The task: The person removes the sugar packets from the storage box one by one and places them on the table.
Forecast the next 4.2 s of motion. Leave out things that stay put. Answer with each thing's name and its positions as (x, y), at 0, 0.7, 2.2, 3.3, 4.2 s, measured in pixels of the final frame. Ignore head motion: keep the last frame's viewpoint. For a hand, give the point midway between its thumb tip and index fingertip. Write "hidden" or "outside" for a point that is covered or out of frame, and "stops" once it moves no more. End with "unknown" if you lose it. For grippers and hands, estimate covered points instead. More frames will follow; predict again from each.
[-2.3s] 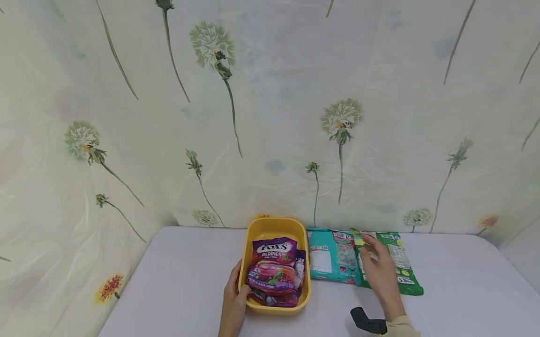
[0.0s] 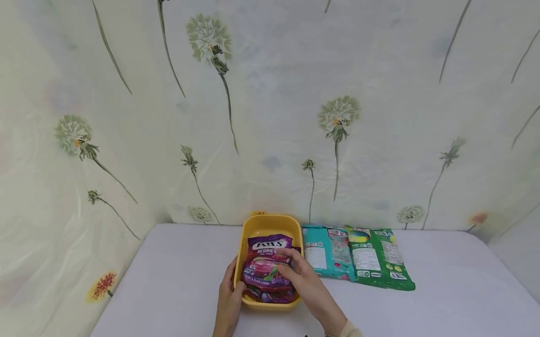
right hand: (287, 252) (291, 249) (283, 248) (290, 243) (296, 243)

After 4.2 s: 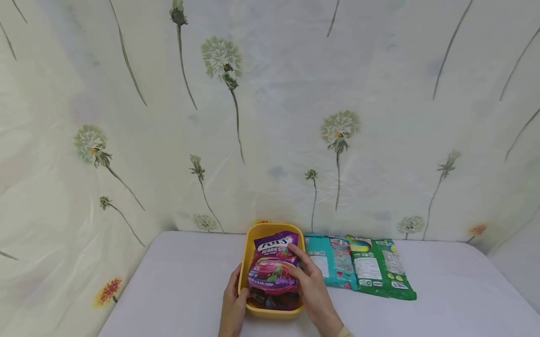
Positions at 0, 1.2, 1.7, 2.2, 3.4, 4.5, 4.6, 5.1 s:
purple Fox's Berries candy bag: (275, 264) (283, 269) (287, 272) (293, 274) (303, 279) (311, 284) (313, 285) (318, 288)
right hand: (299, 250) (308, 256) (313, 260) (319, 261) (330, 269) (340, 276) (341, 277) (347, 279)

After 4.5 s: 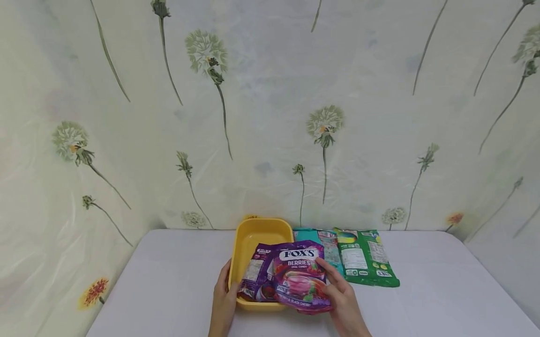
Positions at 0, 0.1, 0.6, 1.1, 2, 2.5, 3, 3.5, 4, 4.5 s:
purple Fox's Berries candy bag: (300, 276) (302, 277) (307, 279) (313, 281) (322, 282) (325, 284) (325, 286) (326, 290) (327, 294) (327, 298)
right hand: (328, 267) (329, 268) (335, 270) (339, 273) (349, 275) (351, 275) (351, 277) (352, 281) (351, 283) (346, 287)

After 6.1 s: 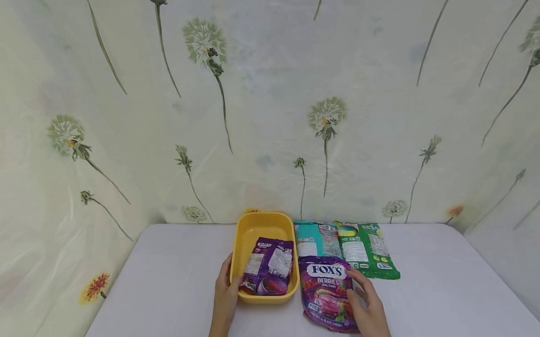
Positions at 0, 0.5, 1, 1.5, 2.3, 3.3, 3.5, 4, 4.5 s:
purple Fox's candy bag with white labels: (268, 267) (268, 267) (268, 267) (268, 267) (268, 267) (263, 265) (263, 264) (261, 261) (260, 256)
right hand: (354, 273) (356, 268) (347, 262) (328, 256) (293, 255) (277, 249) (274, 253) stops

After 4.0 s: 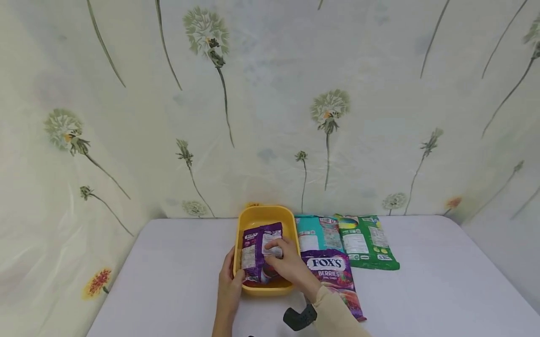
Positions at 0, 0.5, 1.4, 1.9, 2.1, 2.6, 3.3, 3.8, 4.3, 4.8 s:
purple Fox's candy bag with white labels: (263, 255) (262, 250) (267, 248) (280, 250) (284, 251) (292, 251) (308, 250) (316, 251) (335, 256) (349, 268)
right hand: (277, 251) (274, 248) (287, 241) (302, 244) (306, 244) (315, 243) (332, 242) (340, 242) (358, 249) (372, 258)

